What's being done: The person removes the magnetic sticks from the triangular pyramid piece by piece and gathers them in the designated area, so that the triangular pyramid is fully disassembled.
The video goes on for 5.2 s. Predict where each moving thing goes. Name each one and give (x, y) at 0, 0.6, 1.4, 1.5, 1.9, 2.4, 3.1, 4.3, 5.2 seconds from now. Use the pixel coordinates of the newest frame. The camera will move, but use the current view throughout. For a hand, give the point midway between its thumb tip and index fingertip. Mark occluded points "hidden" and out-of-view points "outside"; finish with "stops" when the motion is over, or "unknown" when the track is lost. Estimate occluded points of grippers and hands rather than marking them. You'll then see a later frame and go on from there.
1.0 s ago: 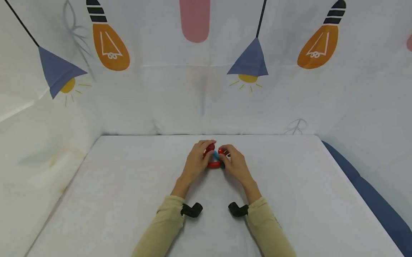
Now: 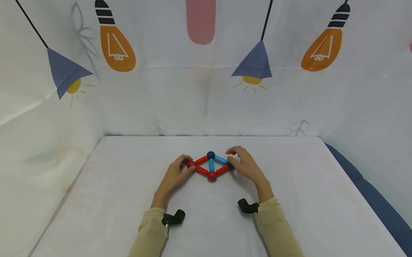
red magnetic ball: (191, 164) (192, 171) (196, 172) (196, 171) (197, 176) (196, 176) (185, 159) (190, 162) (190, 162)
red magnetic ball: (212, 176) (216, 179) (216, 187) (216, 187) (220, 185) hidden hidden (223, 184) (226, 194)
dark blue magnetic ball: (210, 155) (209, 165) (217, 165) (218, 165) (222, 165) (228, 167) stops
dark blue magnetic ball: (230, 166) (232, 162) hidden hidden hidden (245, 181) (245, 181) hidden hidden
red magnetic stick: (202, 171) (204, 175) (206, 180) (206, 179) (208, 180) (206, 179) (211, 179) (214, 182) (175, 176)
red magnetic stick: (201, 161) (199, 167) (207, 170) (206, 170) (214, 165) (217, 169) stops
red magnetic stick: (221, 171) (223, 176) (224, 184) (224, 184) (230, 183) hidden hidden hidden hidden
red magnetic stick: (240, 161) (242, 164) (252, 185) (253, 186) (261, 193) (265, 198) stops
light blue magnetic stick: (211, 165) (213, 171) (215, 179) (215, 179) (222, 177) hidden hidden hidden hidden
light blue magnetic stick: (221, 161) hidden hidden hidden hidden (236, 172) (236, 172) hidden hidden
left hand: (194, 165) (196, 172) (200, 172) (199, 173) (200, 177) (200, 178) (189, 160) (217, 185) (178, 179)
right hand: (229, 157) (201, 167) (206, 170) (207, 170) (214, 164) (207, 184) (211, 184) (223, 188) (226, 189)

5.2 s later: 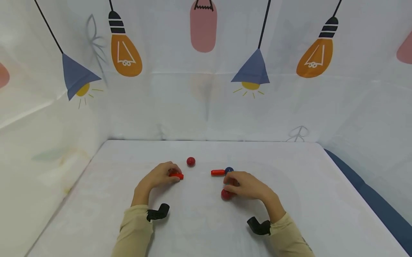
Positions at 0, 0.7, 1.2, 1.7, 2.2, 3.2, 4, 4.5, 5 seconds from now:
red magnetic ball: (226, 194) (226, 197) (225, 198) (225, 198) (225, 198) (225, 198) (224, 200) (222, 204) (222, 206)
dark blue magnetic ball: (229, 171) (227, 174) (225, 173) (225, 174) (225, 174) (223, 174) (222, 176) (215, 179) (213, 181)
red magnetic stick: (218, 172) (216, 176) (215, 176) (216, 176) (214, 181) (179, 177) (177, 181) stops
red magnetic stick: hidden (236, 193) (234, 194) (234, 194) (234, 194) (234, 194) (233, 195) (229, 197) (228, 197)
red magnetic stick: (261, 189) (261, 189) (261, 189) (261, 189) (261, 189) (261, 189) (262, 190) (255, 188) (253, 184)
light blue magnetic stick: hidden (226, 185) (225, 185) (225, 185) (225, 185) (225, 185) (223, 187) (219, 191) (217, 192)
left hand: (179, 179) (211, 176) (217, 179) (217, 178) (215, 183) (180, 179) (177, 182) (197, 178) (216, 184)
right hand: (226, 188) (227, 174) (226, 174) (226, 175) (226, 174) (226, 174) (226, 177) (221, 183) (219, 184)

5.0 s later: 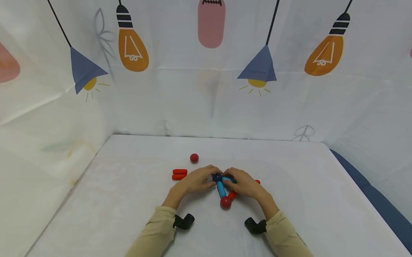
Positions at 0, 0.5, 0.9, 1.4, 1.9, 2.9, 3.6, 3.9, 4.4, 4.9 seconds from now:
red magnetic ball: (225, 203) (226, 203) (228, 200) (228, 201) (229, 203) (227, 191) (226, 190) (226, 187) (225, 189) (221, 191)
dark blue magnetic ball: (217, 178) (218, 178) (213, 178) (214, 178) (199, 156) (186, 157) stops
light blue magnetic stick: (221, 189) (222, 189) (221, 188) (220, 187) (219, 188) (218, 187) (216, 186) (215, 185) (216, 188) (207, 196)
light blue magnetic stick: (227, 180) (228, 180) (230, 176) (232, 176) stops
left hand: (220, 181) (220, 180) (216, 181) (217, 181) (202, 158) (187, 157) (219, 183) (219, 187) (217, 187) (206, 197)
right hand: (223, 182) (224, 181) (228, 179) (219, 190) (218, 194) (220, 195) (219, 192) (220, 191) (218, 192) (215, 198)

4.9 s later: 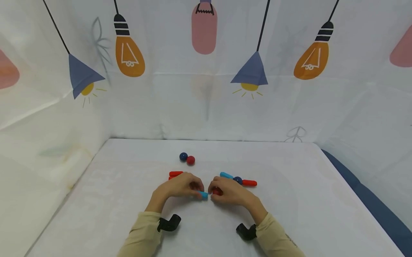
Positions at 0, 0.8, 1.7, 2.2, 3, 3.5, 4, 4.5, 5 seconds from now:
red magnetic ball: (216, 191) (221, 191) (214, 187) (210, 186) (201, 159) stops
dark blue magnetic ball: (238, 180) hidden hidden hidden hidden hidden (228, 183) (227, 181) (224, 183)
red magnetic stick: hidden (230, 187) (222, 187) (219, 187) (214, 190) (215, 194) (215, 194) (222, 196) (234, 187)
red magnetic stick: (250, 183) hidden hidden hidden hidden hidden (242, 186) (236, 176) (216, 176)
light blue magnetic stick: (203, 195) (177, 184) stops
light blue magnetic stick: (227, 176) (227, 176) hidden hidden hidden (222, 179) (218, 180) (216, 181) (213, 185)
left hand: (202, 198) (176, 186) (209, 189) (213, 189) (203, 160) (212, 165) (220, 184) (216, 185) (213, 188)
right hand: (211, 198) (225, 192) (220, 190) (218, 193) (211, 198) (213, 198) (215, 199) (222, 202) (232, 197)

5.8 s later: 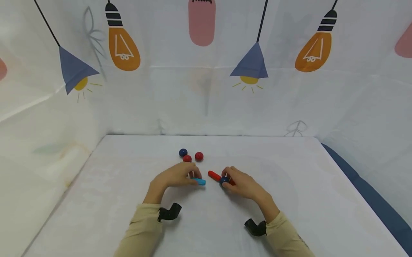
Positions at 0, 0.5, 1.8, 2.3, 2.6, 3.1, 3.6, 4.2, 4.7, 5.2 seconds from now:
red magnetic stick: (214, 176) (214, 178) (215, 181) (215, 185) (214, 184) (211, 187) (178, 187) stops
light blue magnetic stick: (199, 181) (177, 184) stops
left hand: (199, 185) (173, 185) (213, 183) (214, 186) (214, 187) (212, 189) (176, 188) (174, 189) (201, 184) (223, 185)

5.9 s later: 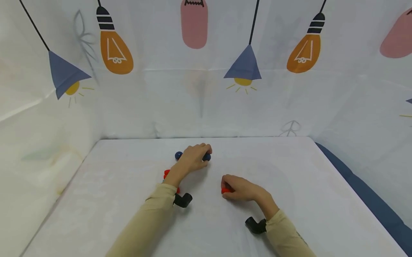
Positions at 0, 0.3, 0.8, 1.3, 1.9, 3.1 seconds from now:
red magnetic stick: (226, 190) (226, 190) (226, 190) (225, 186) (220, 175) (179, 191)
left hand: (210, 160) (210, 157) (208, 158) (210, 173) (214, 179) (171, 193)
right hand: (225, 196) (225, 195) (225, 195) (223, 192) (226, 179) (222, 189)

